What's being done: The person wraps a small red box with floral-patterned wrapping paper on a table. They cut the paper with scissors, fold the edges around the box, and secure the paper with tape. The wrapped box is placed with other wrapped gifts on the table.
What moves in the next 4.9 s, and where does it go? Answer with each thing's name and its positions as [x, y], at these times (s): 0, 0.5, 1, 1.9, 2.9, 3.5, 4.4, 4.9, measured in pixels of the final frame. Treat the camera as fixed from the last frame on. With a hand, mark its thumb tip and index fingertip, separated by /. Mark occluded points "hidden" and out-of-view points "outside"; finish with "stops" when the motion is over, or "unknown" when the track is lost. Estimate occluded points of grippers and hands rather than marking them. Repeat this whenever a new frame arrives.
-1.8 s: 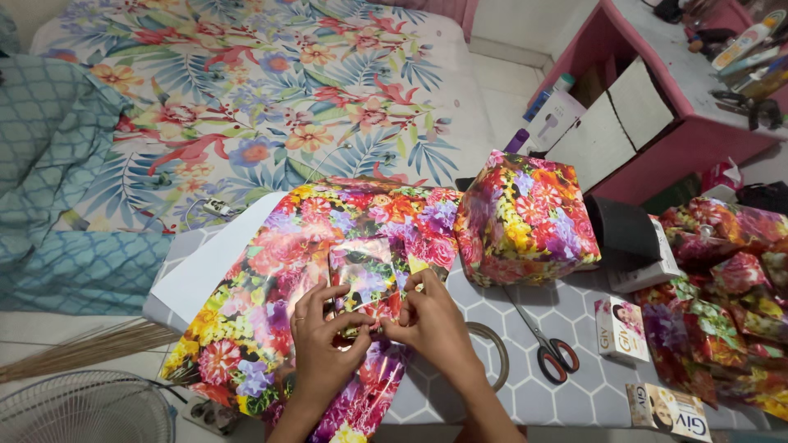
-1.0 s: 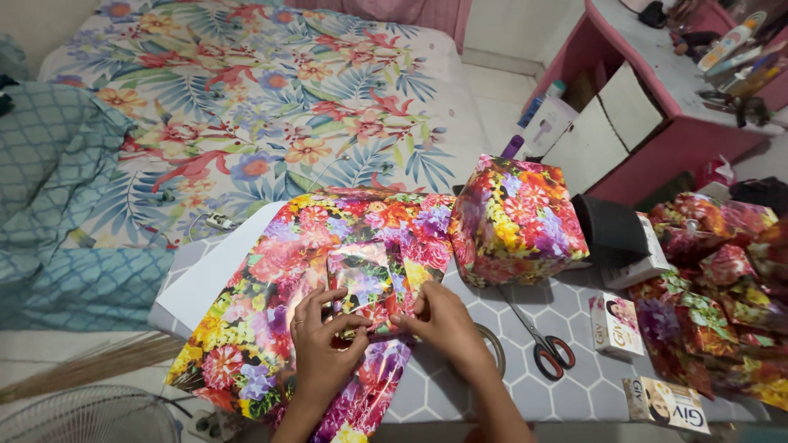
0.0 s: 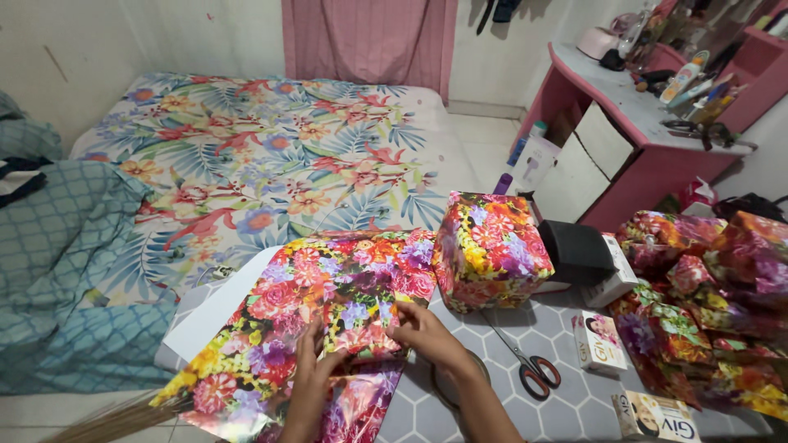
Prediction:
small flat floral-wrapped gift box: [363, 326] [358, 341] [351, 342] [378, 355] [612, 350] [597, 337] [588, 327] [576, 335]
pink and white soap box: [600, 342] [600, 342] [600, 342] [600, 342] hidden hidden hidden [620, 365]
left hand: [338, 345]/[316, 325] [338, 338]/[333, 319] [289, 324]/[340, 325] [367, 368]/[346, 320] [400, 374]/[389, 341] [397, 373]/[389, 341] [395, 370]/[388, 339] [390, 361]/[390, 340]
right hand: [391, 331]/[395, 306] [393, 352]/[387, 312] [394, 344]/[385, 320] [395, 362]/[408, 318] [650, 364]/[683, 347] [607, 352]/[659, 359] [595, 364]/[641, 341] [601, 363]/[638, 343]

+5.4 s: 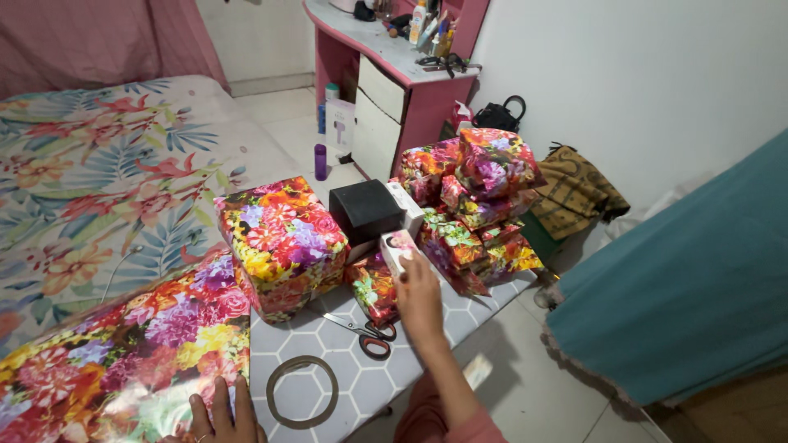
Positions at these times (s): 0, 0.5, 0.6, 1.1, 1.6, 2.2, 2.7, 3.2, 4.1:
floral wrapping paper sheet with white back: [135, 363] [135, 363] [135, 363] [98, 410] outside outside outside outside outside
beige and white Giv soap box: [477, 372] [482, 356] stops
left hand: [245, 407]/[239, 384] [242, 432]/[223, 394] [247, 438]/[217, 399] [243, 433]/[206, 400] [175, 434]/[164, 427] outside outside [114, 442]/[108, 405] outside
right hand: [395, 277]/[402, 254] [393, 290]/[406, 267] [384, 291]/[392, 271] [343, 297]/[350, 264] [218, 419]/[211, 397] [188, 440]/[191, 402] outside/[107, 428] [135, 429]/[130, 414] [247, 364]/[246, 300]

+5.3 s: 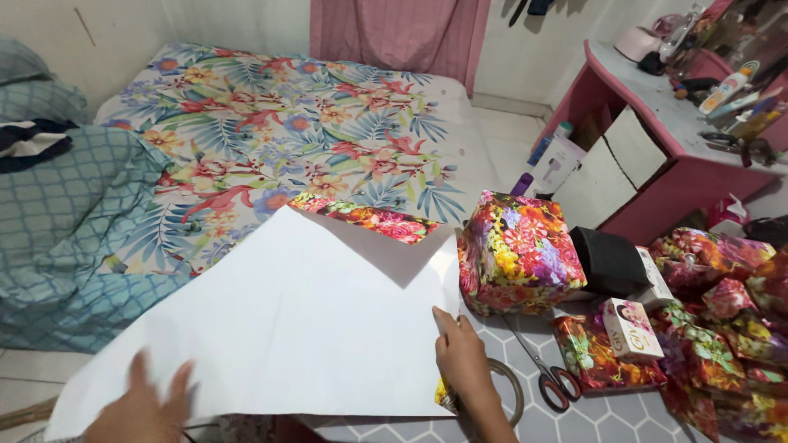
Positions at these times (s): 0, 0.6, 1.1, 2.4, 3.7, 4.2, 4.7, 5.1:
floral wrapping paper sheet with white back: [295, 326] [321, 305] [339, 290] [339, 290] [299, 318] [305, 292] [297, 280] [297, 278]
black rounded box: [609, 261] [609, 261] [594, 251] [525, 297] [397, 328] stops
left hand: [169, 368]/[126, 355] [398, 352]/[379, 310] [365, 333]/[360, 298] [381, 345]/[369, 311] [404, 380]/[373, 297] [389, 371]/[380, 291] stops
right hand: [443, 337]/[437, 308] [527, 307]/[531, 310] [564, 261]/[635, 250] [493, 330]/[563, 290] [437, 330]/[443, 310] [465, 325]/[468, 309] [419, 320]/[422, 287] [408, 317]/[419, 278]

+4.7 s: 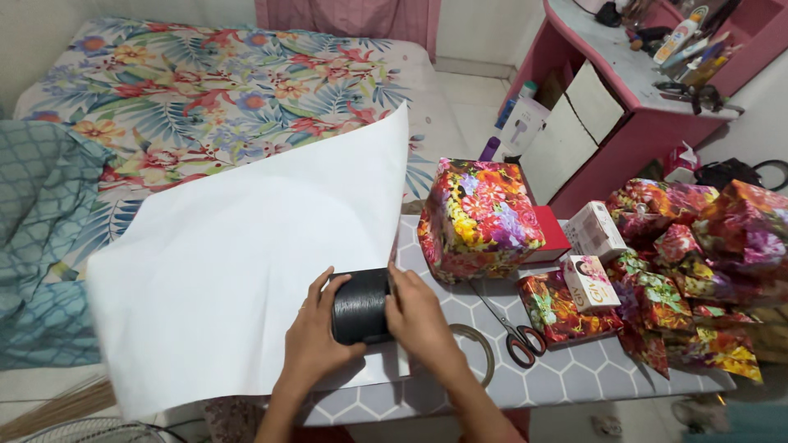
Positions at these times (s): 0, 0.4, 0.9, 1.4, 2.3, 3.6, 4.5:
floral wrapping paper sheet with white back: [259, 271] [258, 268] [260, 262] [263, 262] [270, 278] [297, 244] [265, 272]
black rounded box: [363, 306] [364, 305] [364, 305] [364, 304] [373, 310] [570, 222] [573, 217]
scissors with red and black handles: [513, 331] [513, 331] [513, 331] [513, 331] [513, 331] [513, 331] [408, 317]
left hand: [362, 348]/[348, 273] [362, 347]/[348, 270] [363, 345]/[328, 267] [361, 344]/[329, 271] [374, 354]/[331, 262] [349, 340]/[373, 315] [402, 329]/[369, 287]
right hand: [390, 297]/[390, 264] [379, 296]/[387, 255] [377, 280]/[383, 268] [374, 279]/[382, 267] [416, 322]/[411, 263] [555, 256]/[588, 233] [409, 340]/[418, 320]

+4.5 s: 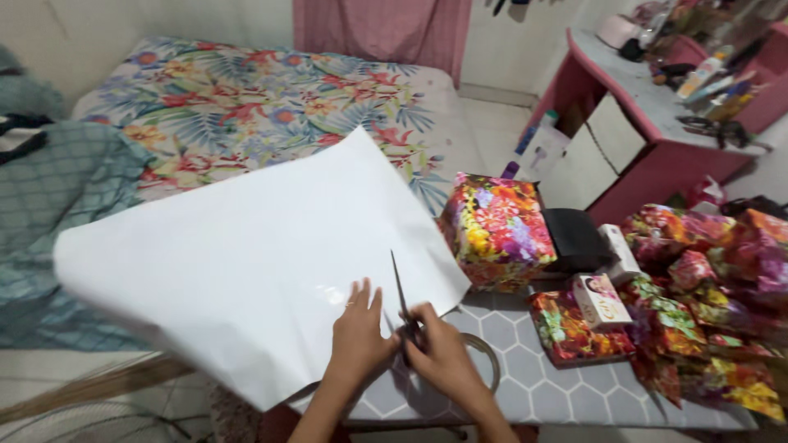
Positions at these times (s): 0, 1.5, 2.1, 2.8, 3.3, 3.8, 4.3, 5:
floral wrapping paper sheet with white back: [277, 265] [250, 294] [246, 297] [248, 300] [246, 303] [250, 300] [251, 300] [250, 293]
scissors with red and black handles: [408, 316] [353, 354] [353, 351] [349, 338] [339, 330] [335, 318] [333, 315] [332, 308]
left hand: [402, 330]/[374, 288] [325, 338]/[296, 279] [326, 339]/[304, 292] [326, 347]/[310, 299] [329, 349]/[311, 301] [332, 353]/[317, 304] [335, 356]/[319, 306] [326, 359]/[318, 316]
right hand: [407, 339]/[417, 321] [350, 366]/[362, 367] [349, 363]/[361, 365] [346, 353]/[357, 352] [336, 340]/[346, 345] [332, 323]/[338, 336] [329, 325]/[338, 336] [329, 315]/[340, 327]

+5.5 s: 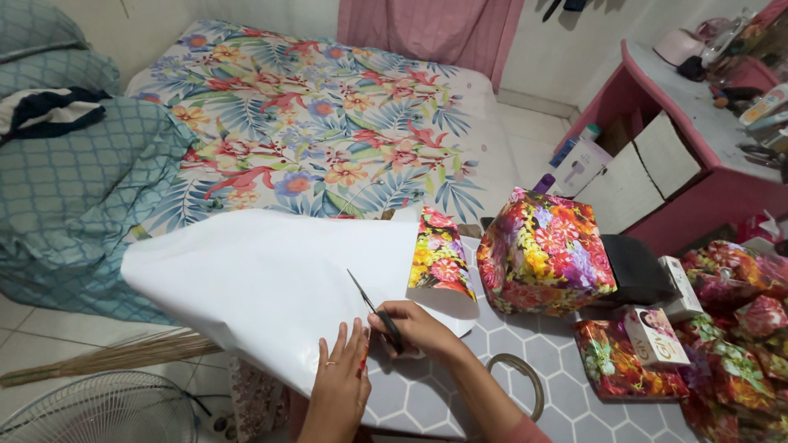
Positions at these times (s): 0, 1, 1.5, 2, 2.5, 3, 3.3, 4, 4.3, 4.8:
floral wrapping paper sheet with white back: [299, 289] [311, 281] [343, 283] [338, 275] [343, 274] [344, 274] [349, 297] [347, 298] [349, 299] [353, 300]
scissors with red and black handles: [376, 313] [375, 302] [371, 329] [364, 312] [359, 298] [356, 303] [361, 339] [361, 329] [376, 352] [375, 317]
left hand: [365, 373]/[363, 328] [368, 381]/[371, 342] [336, 292]/[320, 263] [340, 293]/[321, 265] [341, 292]/[323, 264] [342, 302]/[325, 271] [342, 328]/[328, 297] [335, 308]/[314, 277] unknown
right hand: [371, 317]/[380, 333] [366, 305]/[374, 317] [361, 330]/[365, 341] [356, 316]/[363, 328] [350, 303]/[361, 316] [347, 306]/[347, 318] [356, 347]/[362, 360] [354, 339]/[363, 352] [369, 367]/[381, 374] [375, 309]/[378, 337]

